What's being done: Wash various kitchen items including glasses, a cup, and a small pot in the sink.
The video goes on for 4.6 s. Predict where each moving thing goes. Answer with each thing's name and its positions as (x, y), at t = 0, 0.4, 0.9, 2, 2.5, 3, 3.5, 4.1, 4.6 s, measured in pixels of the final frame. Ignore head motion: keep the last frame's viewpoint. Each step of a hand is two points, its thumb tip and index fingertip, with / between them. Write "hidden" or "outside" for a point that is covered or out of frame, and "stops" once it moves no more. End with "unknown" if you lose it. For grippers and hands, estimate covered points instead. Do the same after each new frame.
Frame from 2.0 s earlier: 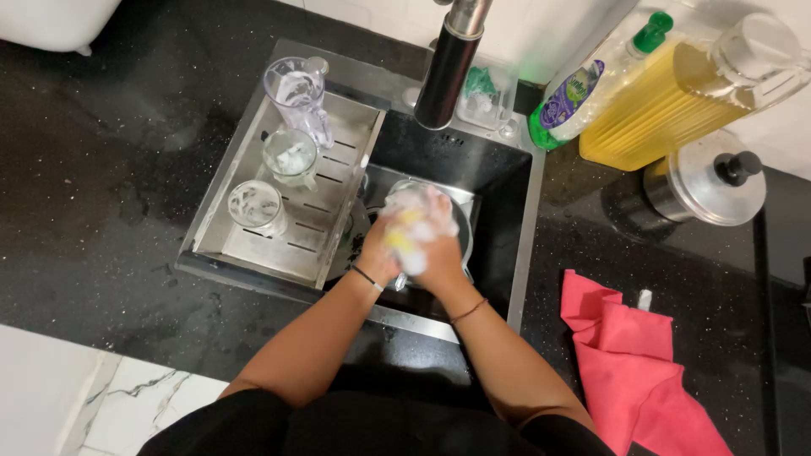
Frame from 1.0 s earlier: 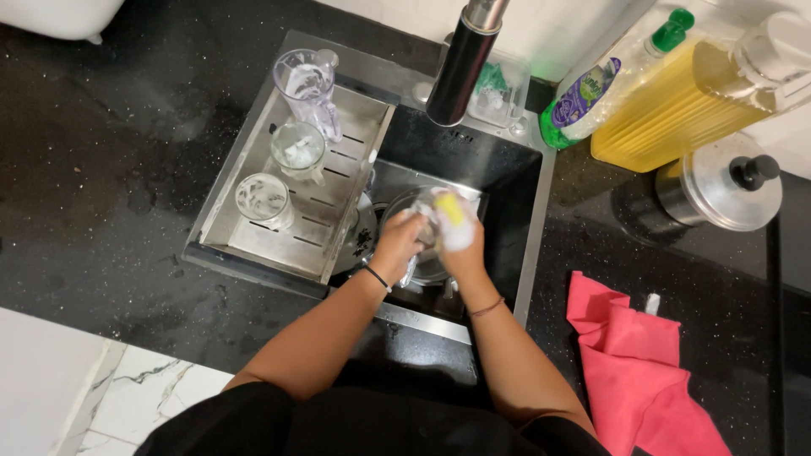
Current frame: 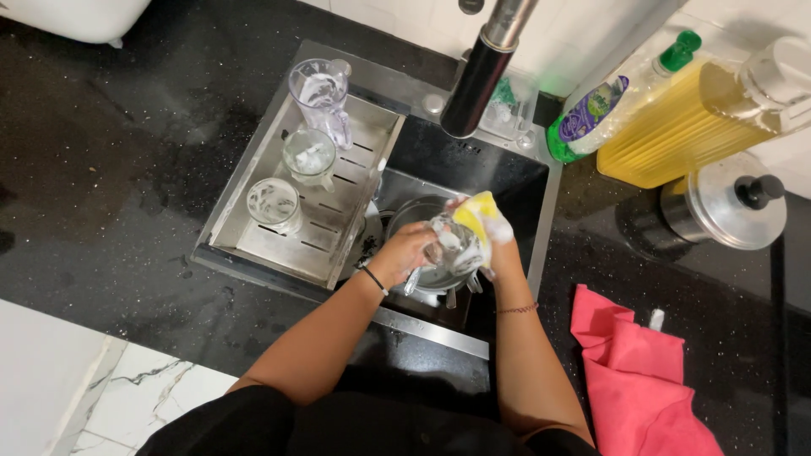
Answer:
yellow sponge: (479, 215) (423, 223) (427, 238) (485, 223) (489, 206) (491, 212) (489, 213) (491, 211) (510, 209)
clear glass mug: (455, 243) (421, 223) (428, 205) (424, 192) (385, 92) (375, 109) (372, 119) (369, 140) (366, 128)
left hand: (439, 232)/(450, 232) (408, 217)/(423, 212) (398, 202)/(426, 198) (427, 210)/(425, 200) (417, 125)/(402, 123) (400, 148)/(385, 146) (388, 150)/(372, 139) (363, 159)/(357, 156) (388, 156)/(389, 155)
right hand: (476, 211)/(462, 202) (421, 235)/(419, 213) (424, 252)/(417, 243) (491, 233)/(484, 218) (499, 214)/(490, 205) (502, 218)/(492, 209) (501, 220)/(490, 212) (504, 218)/(497, 208) (537, 213)/(522, 201)

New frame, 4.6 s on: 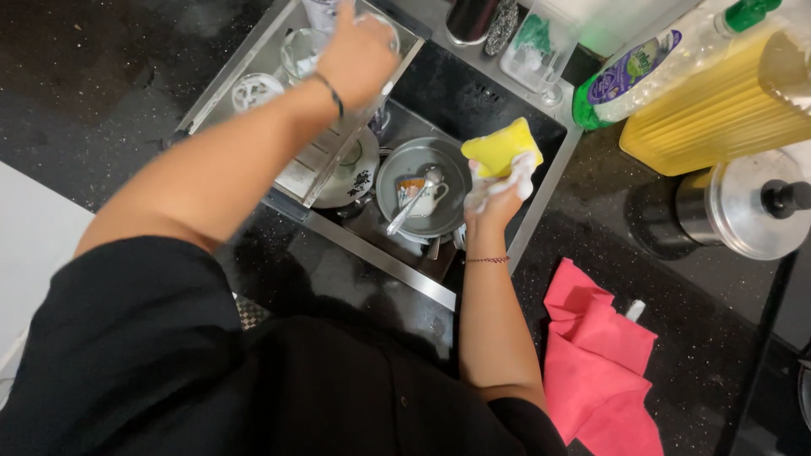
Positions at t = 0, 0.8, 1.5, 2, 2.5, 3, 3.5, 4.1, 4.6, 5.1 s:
yellow sponge: (502, 149) (494, 154) (421, 146) (450, 152) (501, 169) (448, 159) (430, 166) (417, 166) (434, 182) (429, 170)
metal spoon: (412, 204) (433, 185) (420, 152) (414, 157) (425, 166) (414, 186) (424, 152) (380, 142) (388, 136) (397, 131)
left hand: (382, 63)/(384, 63) (415, 198)/(429, 182) (409, 167)/(408, 168) (398, 177)/(411, 173) (404, 181)/(417, 179) (404, 194)/(420, 185) (406, 178)/(413, 180) (388, 140)/(407, 142) (391, 136)/(414, 139) (411, 149)/(405, 134)
right hand: (530, 158)/(518, 143) (532, 148)/(503, 128) (422, 156)/(427, 140) (448, 152)/(453, 151) (490, 158)/(498, 154) (445, 146)/(453, 141) (418, 151)/(412, 137) (402, 178)/(399, 161) (412, 189)/(414, 186) (414, 168)/(411, 155)

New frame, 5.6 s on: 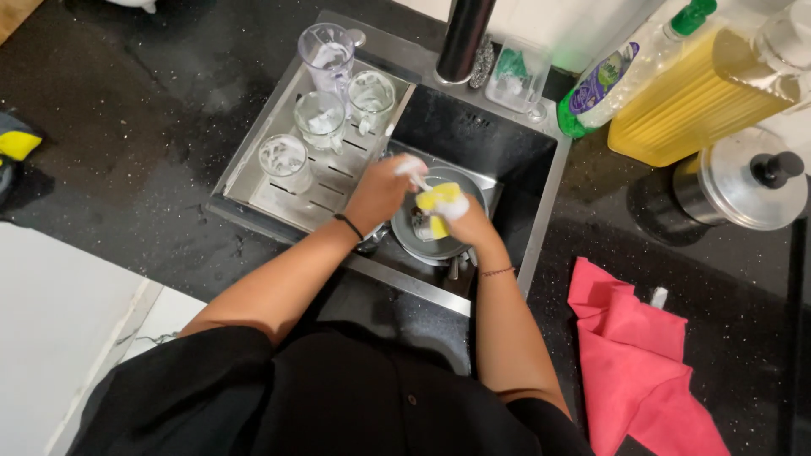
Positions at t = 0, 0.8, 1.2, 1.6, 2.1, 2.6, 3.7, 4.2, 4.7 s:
yellow sponge: (438, 204) (433, 206) (445, 195) (449, 196) (475, 183) (499, 174) (513, 172) (473, 194) (449, 209)
metal spoon: (418, 181) (405, 158) (382, 124) (342, 166) (344, 172) (343, 179) stops
small white patterned cup: (422, 227) (422, 227) (422, 227) (422, 227) (422, 227) (422, 227) (434, 181) (435, 183) (443, 181)
left hand: (408, 176)/(423, 172) (410, 175)/(422, 177) (366, 143)/(379, 133) (327, 176)/(334, 167) (331, 187)/(336, 165) (401, 196)/(408, 175) (427, 154)/(442, 164) (438, 152)/(453, 166) (452, 167)/(454, 170)
right hand: (433, 207)/(428, 203) (428, 210)/(417, 205) (441, 194)/(434, 188) (444, 197)/(441, 190) (463, 182)/(462, 173) (486, 172)/(492, 155) (498, 168)/(510, 164) (465, 180)/(457, 176) (446, 206)/(446, 202)

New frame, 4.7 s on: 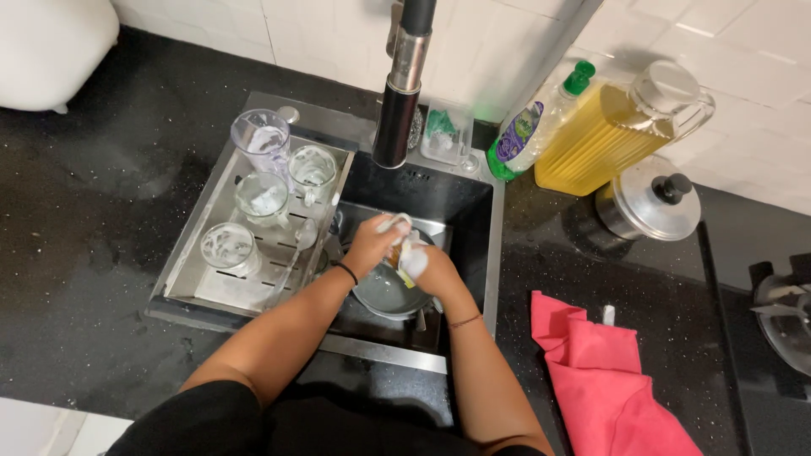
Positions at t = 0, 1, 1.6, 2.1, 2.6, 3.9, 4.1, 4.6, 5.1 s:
yellow sponge: (407, 262) (413, 252) hidden hidden hidden (415, 246) (425, 247) (423, 249) (422, 256)
small white patterned cup: (397, 237) (402, 225) (398, 239) (402, 242) (393, 247) (397, 244) (398, 246) (404, 247) (400, 255)
left hand: (403, 224)/(406, 226) (395, 219)/(396, 206) (398, 222)/(401, 220) (399, 229)/(403, 224) (386, 217)/(397, 221) (379, 217)/(391, 217) (379, 218)/(392, 220) (388, 219)/(399, 221) (393, 222)/(420, 241)
right hand: (404, 260)/(403, 256) (397, 248)/(396, 235) (392, 267)/(389, 252) (387, 262)/(393, 238) (388, 270)/(390, 247) (411, 242)/(419, 219) (406, 245)/(421, 210) (411, 244)/(421, 223) (406, 252)/(415, 231)

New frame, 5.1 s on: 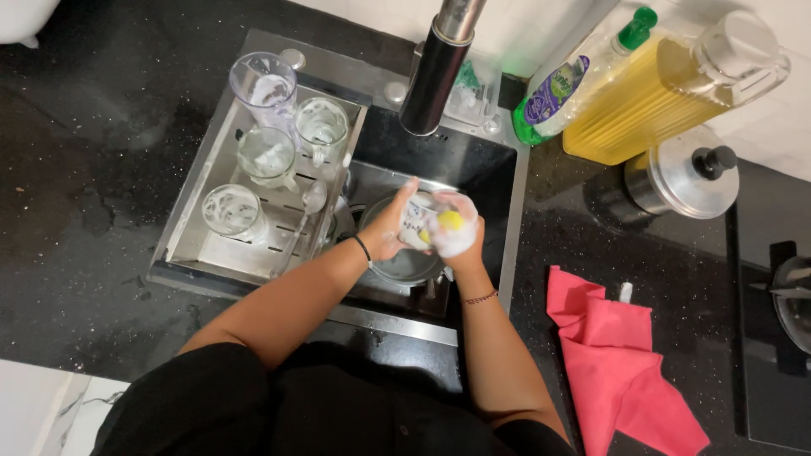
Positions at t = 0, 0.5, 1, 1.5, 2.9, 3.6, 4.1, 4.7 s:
yellow sponge: (446, 224) (456, 208) (459, 209) (466, 205) (448, 235) (428, 234) (470, 213) (469, 212)
small white patterned cup: (419, 220) (419, 211) (428, 207) (434, 206) (408, 246) (401, 225) (290, 221) (281, 237)
left hand: (414, 184)/(442, 206) (404, 183)/(429, 186) (402, 175)/(415, 175) (428, 208)/(436, 204) (385, 246)/(393, 226) (407, 233)/(411, 216) (326, 223)/(316, 228) (312, 244)/(303, 245)
right hand: (429, 220)/(439, 196) (440, 206)/(447, 188) (456, 198)/(454, 205) (455, 206)/(454, 197) (436, 240)/(436, 215) (448, 224)/(437, 194) (480, 205)/(469, 187) (480, 200)/(467, 184)

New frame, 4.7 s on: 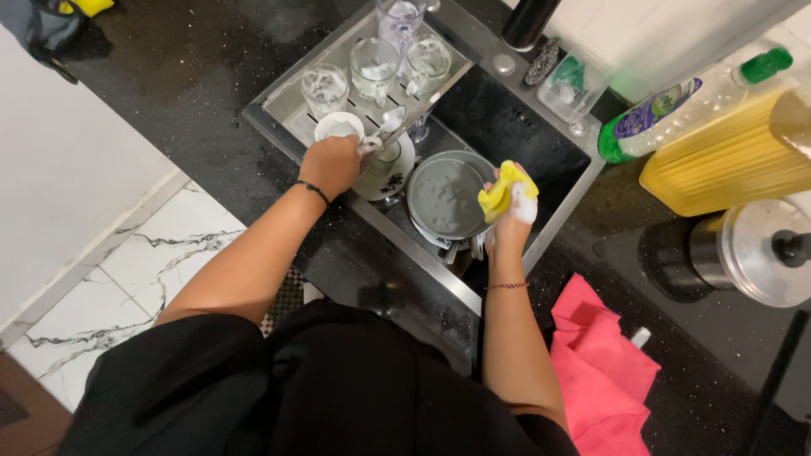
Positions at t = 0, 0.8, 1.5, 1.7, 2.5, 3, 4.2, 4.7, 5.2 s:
yellow sponge: (506, 191) (410, 195) (403, 185) (423, 175) (469, 208) (510, 188) (439, 185) (428, 175) (434, 174)
small clear drinking glass: (419, 130) (419, 130) (419, 150) (419, 155) (439, 148) (442, 160) (425, 160) (422, 163) (419, 150)
left hand: (361, 154)/(353, 153) (377, 193)/(376, 181) (315, 197)/(322, 193) (316, 201)/(325, 197) (457, 167)/(456, 123) (427, 132)/(443, 146) (436, 155)/(439, 148) (438, 156)/(440, 152) (419, 139)/(425, 140)
right hand: (520, 181)/(516, 166) (402, 197)/(407, 194) (398, 170)/(408, 171) (417, 176)/(426, 175) (476, 192)/(475, 178) (513, 182)/(529, 186) (438, 205)/(444, 203) (415, 190)/(424, 166) (415, 187)/(440, 180)

